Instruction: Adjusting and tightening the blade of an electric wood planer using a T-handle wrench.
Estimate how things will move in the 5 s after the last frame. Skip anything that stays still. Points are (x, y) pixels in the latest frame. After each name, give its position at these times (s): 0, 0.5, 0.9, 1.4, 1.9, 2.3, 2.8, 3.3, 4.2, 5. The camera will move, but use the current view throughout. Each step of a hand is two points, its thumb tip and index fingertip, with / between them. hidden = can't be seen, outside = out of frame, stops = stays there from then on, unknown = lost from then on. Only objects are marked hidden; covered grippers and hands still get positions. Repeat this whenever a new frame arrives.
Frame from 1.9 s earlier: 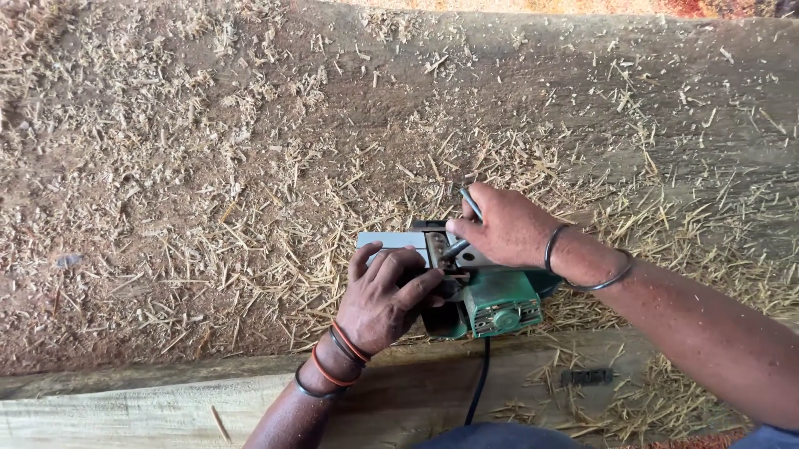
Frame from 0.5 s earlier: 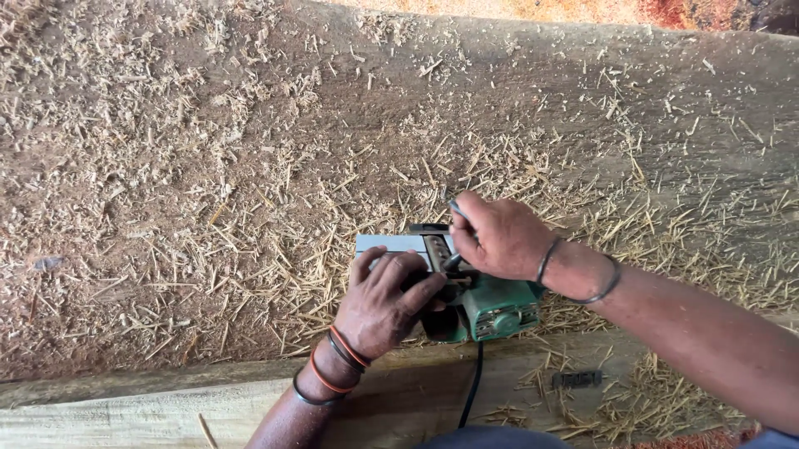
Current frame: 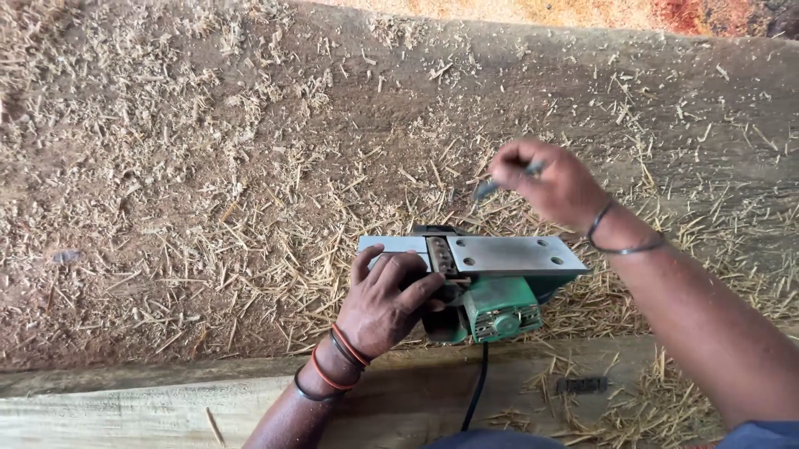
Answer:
metal T-handle wrench: (506, 178) (496, 191) (502, 181) (502, 181) (502, 181) (502, 181) (502, 181) (502, 181) (502, 181) (492, 198)
right hand: (494, 187)/(490, 187) (493, 196)/(488, 187) (436, 236)/(450, 240) (441, 241)/(443, 247) (442, 245)/(458, 259) (440, 248)/(453, 257) (440, 248)/(455, 254) (446, 253)/(460, 260) (473, 208)/(481, 216) (500, 185)/(490, 194)

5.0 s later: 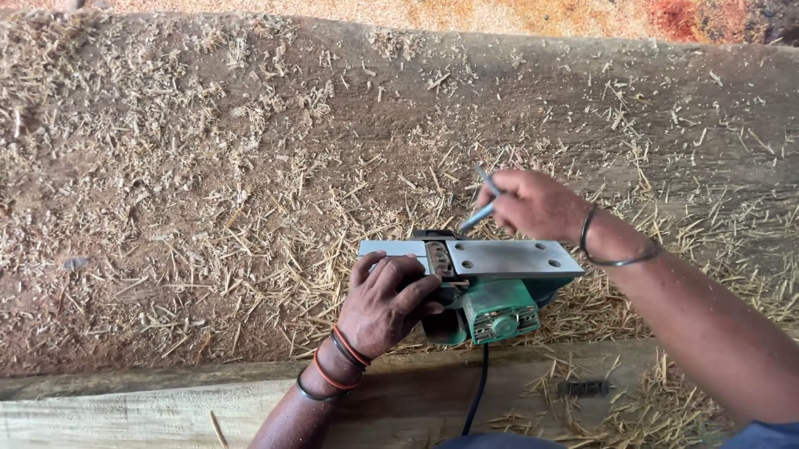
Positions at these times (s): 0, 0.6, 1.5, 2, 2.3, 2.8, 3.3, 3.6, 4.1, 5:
metal T-handle wrench: (484, 205) (458, 232) (456, 235) (450, 232) (449, 236) (506, 197) (494, 181) stops
right hand: (498, 191)/(488, 200) (457, 222)/(472, 240) (461, 227)/(476, 246) (453, 227)/(473, 243) (455, 233)/(468, 235) (517, 193)/(500, 199) (458, 231)/(463, 234) (442, 253)/(456, 260) stops

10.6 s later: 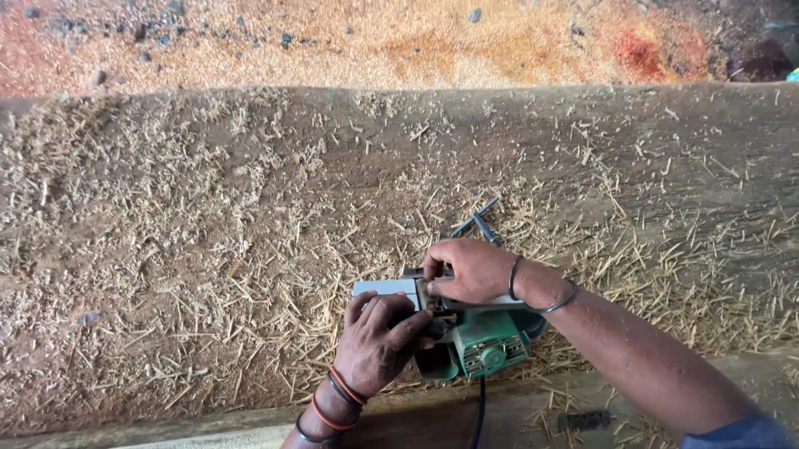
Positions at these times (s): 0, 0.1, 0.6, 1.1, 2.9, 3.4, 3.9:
left hand: (429, 341)/(431, 311) (431, 342)/(431, 312) (430, 341)/(431, 310) (425, 343)/(423, 315) (411, 311)/(420, 293) stops

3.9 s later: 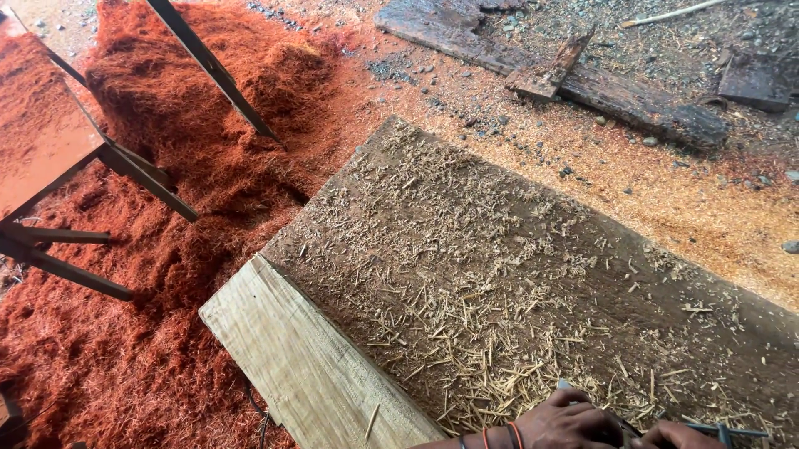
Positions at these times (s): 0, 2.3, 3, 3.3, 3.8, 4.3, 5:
left hand: outside outside outside/(656, 445) outside/(656, 445) outside/(657, 445) outside/(658, 447) outside/(663, 448)
right hand: (641, 446)/outside outside/(702, 444) (674, 430)/(671, 425) (672, 441)/(666, 436) (701, 425)/(700, 420) (665, 385)/(658, 388) outside/(653, 448)

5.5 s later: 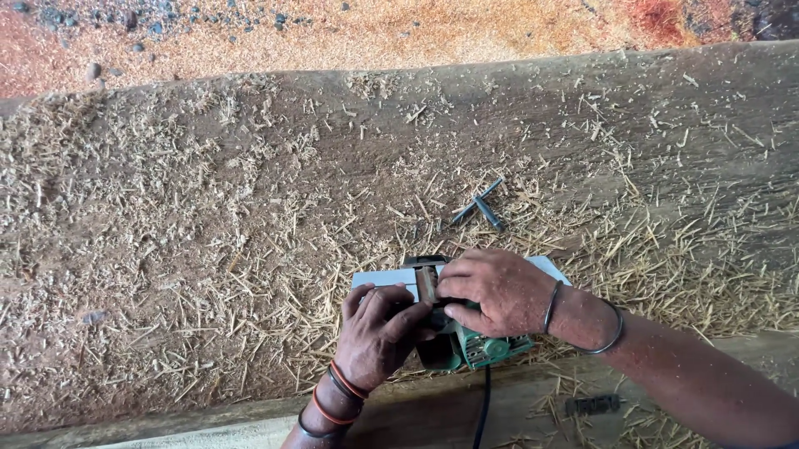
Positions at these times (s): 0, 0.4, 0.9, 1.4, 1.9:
left hand: (428, 334)/(430, 305) (428, 322)/(413, 245) (425, 318)/(421, 252) (420, 313)/(420, 261) (424, 318)/(420, 261)
right hand: (450, 308)/(445, 297) (484, 310)/(473, 287) (567, 323)/(563, 285) (558, 325)/(554, 288) (558, 328)/(553, 291)

